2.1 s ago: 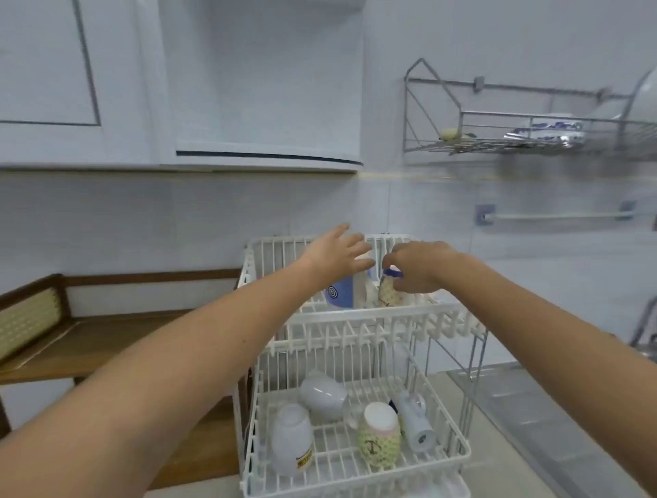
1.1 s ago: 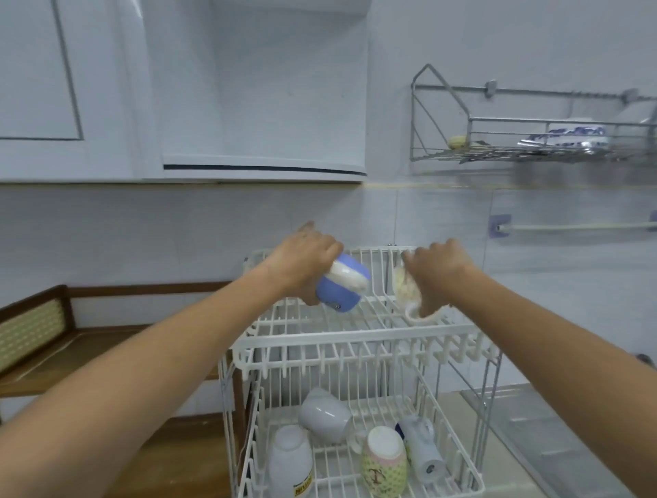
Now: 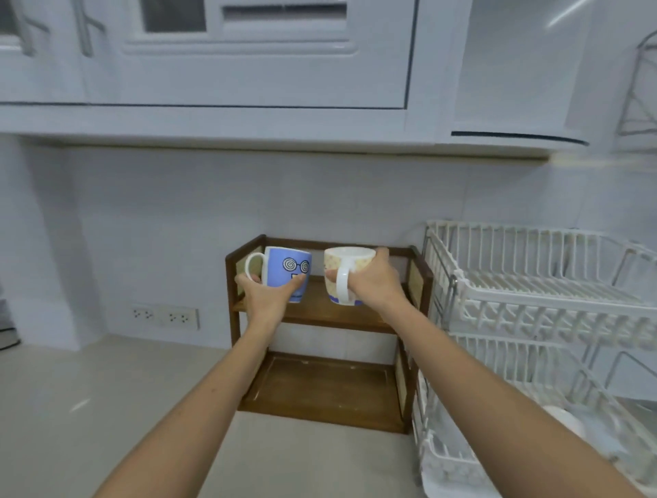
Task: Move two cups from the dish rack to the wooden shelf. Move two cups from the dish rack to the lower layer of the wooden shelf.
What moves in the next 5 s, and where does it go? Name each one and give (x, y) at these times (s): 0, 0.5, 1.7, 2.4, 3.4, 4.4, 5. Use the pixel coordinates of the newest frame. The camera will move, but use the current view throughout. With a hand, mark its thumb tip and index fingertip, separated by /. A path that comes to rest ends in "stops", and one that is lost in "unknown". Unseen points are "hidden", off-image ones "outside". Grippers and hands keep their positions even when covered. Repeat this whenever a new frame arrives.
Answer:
cream Paris mug: (347, 274) (334, 280) stops
white mug with yellow logo: (464, 413) (464, 413) (464, 413) (463, 398) (512, 424) (276, 374) (280, 364)
green patterned mug: (563, 423) (563, 423) (563, 423) (552, 433) (565, 414) (326, 389) (322, 373)
left hand: (304, 273)/(257, 273) (298, 267)/(278, 274) (314, 317)/(303, 297) (463, 436)/(495, 421) (518, 472)/(494, 398) (293, 385)/(265, 367) (295, 379)/(267, 360)
right hand: (330, 271)/(367, 257) (318, 280)/(350, 268) (344, 318)/(354, 289) (564, 456)/(538, 424) (567, 438)/(565, 392) (308, 395)/(341, 372) (304, 381)/(339, 361)

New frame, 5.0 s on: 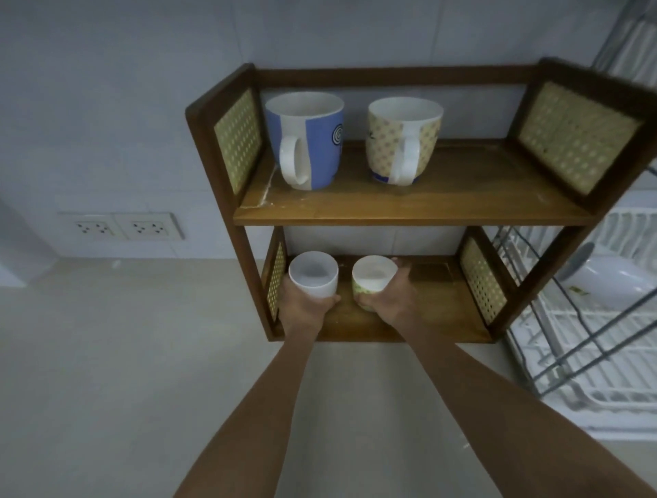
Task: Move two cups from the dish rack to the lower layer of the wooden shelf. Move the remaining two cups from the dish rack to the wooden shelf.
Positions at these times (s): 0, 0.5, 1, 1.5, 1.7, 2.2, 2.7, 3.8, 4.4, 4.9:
white mug with yellow logo: (611, 279) (611, 279) (611, 279) (610, 273) (595, 267) (608, 282) outside (395, 385) (416, 318) (445, 297)
tall white mug with blue label: outside outside outside outside outside outside outside (497, 148) (503, 148) (503, 148)
left hand: (340, 295)/(293, 273) (362, 334)/(340, 299) outside outside/(579, 291) outside/(565, 283) outside/(592, 285) outside (439, 438)/(368, 348) (462, 345)/(394, 290) (476, 321)/(418, 279)
right hand: (352, 296)/(393, 262) (415, 339)/(430, 286) outside outside outside outside outside (466, 149)/(520, 111) (463, 406)/(476, 369) (428, 455)/(454, 399)

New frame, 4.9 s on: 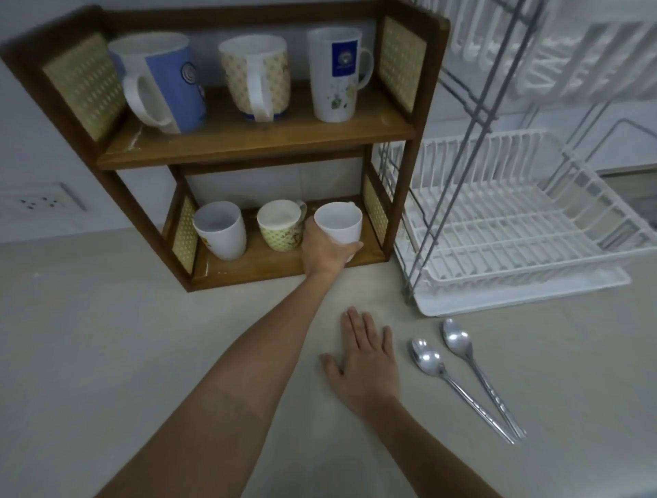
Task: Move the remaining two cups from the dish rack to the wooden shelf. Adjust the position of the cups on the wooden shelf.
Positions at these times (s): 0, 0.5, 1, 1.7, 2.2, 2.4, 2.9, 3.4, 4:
blue mug with cartoon face: (161, 82) (161, 82) (161, 82) (176, 88) (179, 92) (180, 91) (173, 90) (164, 79) (164, 79)
cream Paris mug: (256, 77) (256, 77) (256, 77) (257, 77) (266, 85) (270, 86) (274, 83) stops
tall white mug with blue label: (335, 74) (335, 74) (335, 74) (335, 74) (335, 74) (335, 74) (335, 74) (336, 71) (358, 71)
left hand: (363, 242)/(315, 215) (350, 242)/(321, 223) (280, 160)/(290, 156) (183, 52)/(130, 36) (179, 72)/(163, 35) (188, 70)/(170, 37) (173, 76)/(162, 55) (291, 65)/(269, 39) (294, 72)/(268, 37)
right hand: (326, 351)/(350, 307) (327, 352)/(349, 308) (331, 259)/(330, 236) (277, 71)/(232, 6) (263, 89)/(229, 26) (247, 89)/(247, 37) (237, 78)/(253, 43) (317, 68)/(309, 31) (344, 65)/(347, 23)

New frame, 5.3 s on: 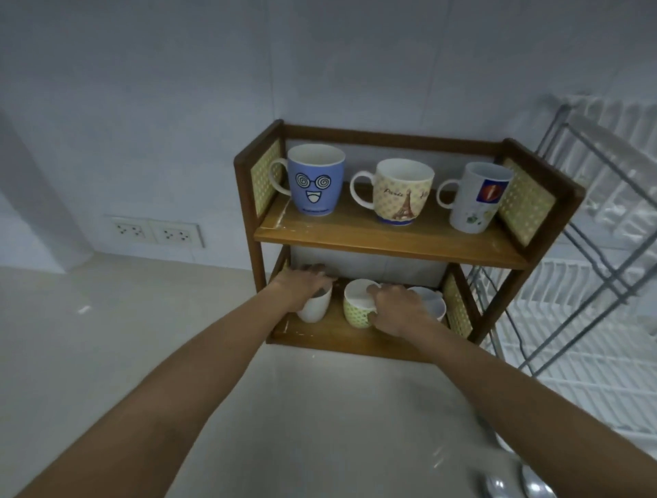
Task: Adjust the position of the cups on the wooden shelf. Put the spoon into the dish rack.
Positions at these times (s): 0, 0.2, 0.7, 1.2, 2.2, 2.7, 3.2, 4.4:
white mug with yellow logo: (314, 302) (314, 300) (316, 298) (313, 299) (306, 290) stops
white mug with yellow logo: (430, 305) (430, 305) (430, 305) (430, 305) (417, 314) (420, 308) (421, 311) (426, 311)
metal spoon: (499, 490) (499, 490) (499, 490) (499, 490) (499, 490) (499, 490) (499, 490) outside
metal spoon: (537, 486) (537, 486) (537, 486) (537, 486) (537, 486) (537, 486) (537, 486) outside
left hand: (307, 291)/(337, 274) (312, 299)/(330, 277) (331, 300)/(325, 263) (314, 307)/(328, 268) (375, 314)/(368, 279) (372, 314)/(364, 280) (372, 314)/(367, 276) outside
right hand: (367, 313)/(371, 288) (352, 310)/(361, 276) (349, 303)/(360, 271) (368, 318)/(353, 281) (395, 307)/(421, 286) (422, 322)/(408, 283) (434, 324)/(407, 286) outside

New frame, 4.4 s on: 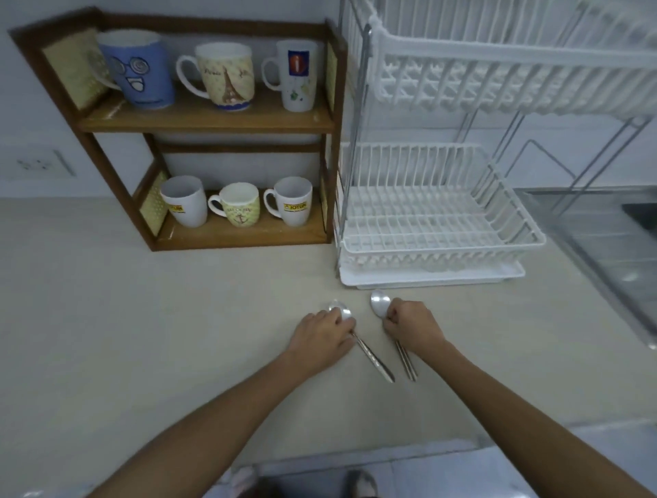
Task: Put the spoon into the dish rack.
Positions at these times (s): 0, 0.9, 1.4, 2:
metal spoon: (362, 345) (385, 307) (391, 216) (392, 227)
metal spoon: (396, 337) (438, 228) (425, 213) (400, 212)
left hand: (355, 336)/(350, 324) (393, 302)/(392, 302) (396, 219)/(395, 217) (393, 231)/(394, 226)
right hand: (389, 321)/(392, 316) (424, 216)/(424, 220) (422, 215)/(418, 215) (408, 217)/(402, 216)

